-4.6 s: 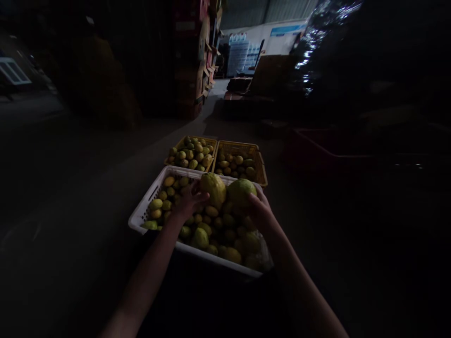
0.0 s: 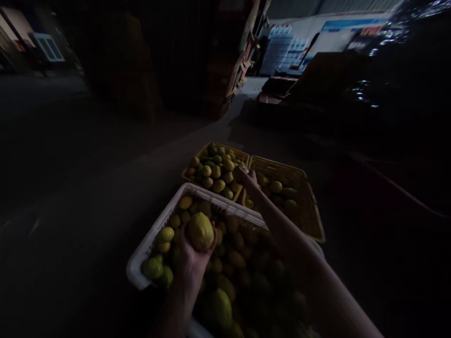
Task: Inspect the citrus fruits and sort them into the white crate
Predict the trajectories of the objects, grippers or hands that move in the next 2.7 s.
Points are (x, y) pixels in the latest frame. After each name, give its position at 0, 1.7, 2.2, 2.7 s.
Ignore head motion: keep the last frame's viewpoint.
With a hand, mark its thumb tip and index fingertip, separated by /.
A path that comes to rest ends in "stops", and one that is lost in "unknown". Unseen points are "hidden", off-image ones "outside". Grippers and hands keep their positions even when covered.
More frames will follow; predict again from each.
large yellow-green citrus fruit: (200, 231) (230, 312) (335, 184) hidden
left hand: (188, 222)/(196, 215) (233, 279)/(237, 286) (283, 214)/(275, 224) (201, 286)/(196, 275)
right hand: (234, 172)/(236, 168) outside/(216, 332) outside/(239, 336) outside

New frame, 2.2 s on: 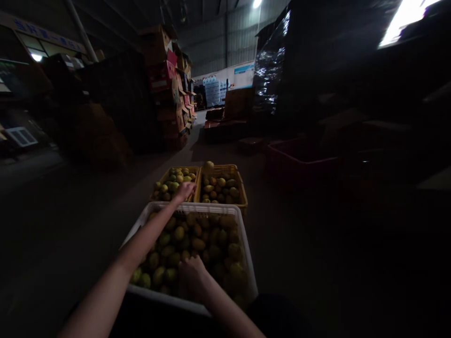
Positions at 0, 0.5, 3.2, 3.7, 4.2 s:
left hand: (192, 192)/(195, 201) (171, 271)/(168, 267) (175, 214)/(177, 218) unknown
right hand: (182, 278)/(182, 273) (188, 278)/(187, 272) (187, 239)/(200, 223) (193, 223)/(197, 220) (177, 231)/(190, 219)

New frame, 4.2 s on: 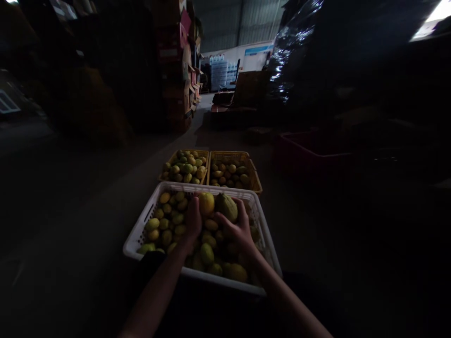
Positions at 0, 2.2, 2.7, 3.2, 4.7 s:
small yellow citrus fruit: hidden (217, 200) (217, 203) (217, 207) (207, 193)
oblong dark green citrus fruit: (226, 207) (236, 205) (233, 211) (234, 212) (240, 196)
right hand: (216, 212)/(226, 200) (244, 198)/(237, 196) (229, 223)/(237, 201) (236, 208)/(232, 204) (242, 192)/(250, 185)

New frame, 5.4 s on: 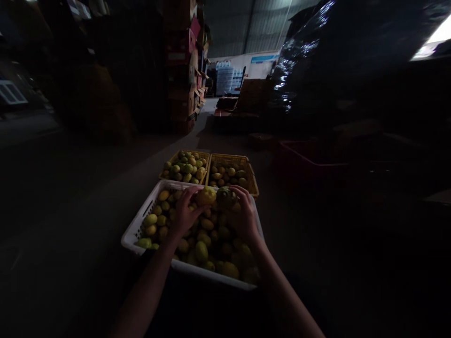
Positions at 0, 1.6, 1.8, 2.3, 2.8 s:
small yellow citrus fruit: (206, 197) (218, 194) (216, 192) (207, 190) (210, 188)
oblong dark green citrus fruit: (225, 198) (237, 198) (237, 196) (227, 194) (226, 196)
left hand: (209, 205)/(202, 190) (217, 199)/(210, 189) (218, 197)/(209, 186) (202, 194)/(200, 187) (212, 194)/(205, 188)
right hand: (223, 205)/(227, 190) (240, 205)/(240, 189) (232, 203)/(242, 187) (231, 197)/(232, 191) (227, 198)/(226, 193)

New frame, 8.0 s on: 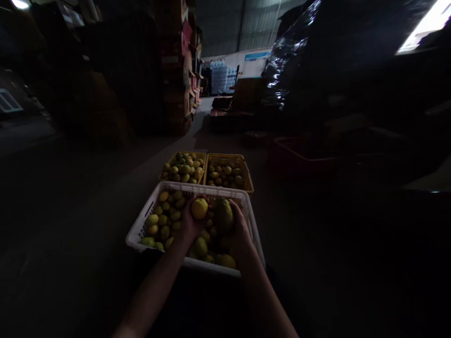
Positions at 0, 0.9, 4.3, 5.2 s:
small yellow citrus fruit: (199, 208) (187, 205) hidden hidden
oblong dark green citrus fruit: (223, 215) (219, 206) (216, 220) (213, 240)
left hand: (196, 196)/(201, 196) (182, 194)/(189, 193) (176, 208)/(173, 200) (176, 231)/(176, 225)
right hand: (229, 208)/(229, 202) (223, 197)/(219, 195) (216, 210)/(215, 211) (212, 229)/(209, 231)

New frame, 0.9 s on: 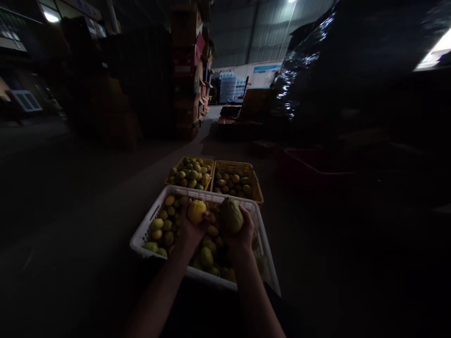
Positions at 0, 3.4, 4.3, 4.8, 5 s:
oblong dark green citrus fruit: (230, 216) (225, 230) (220, 251) (237, 205) (242, 189)
left hand: (191, 199)/(199, 200) (183, 213)/(179, 205) (182, 238)/(181, 232) stops
right hand: (235, 206)/(231, 203) (225, 220)/(224, 221) (220, 240)/(217, 241) unknown

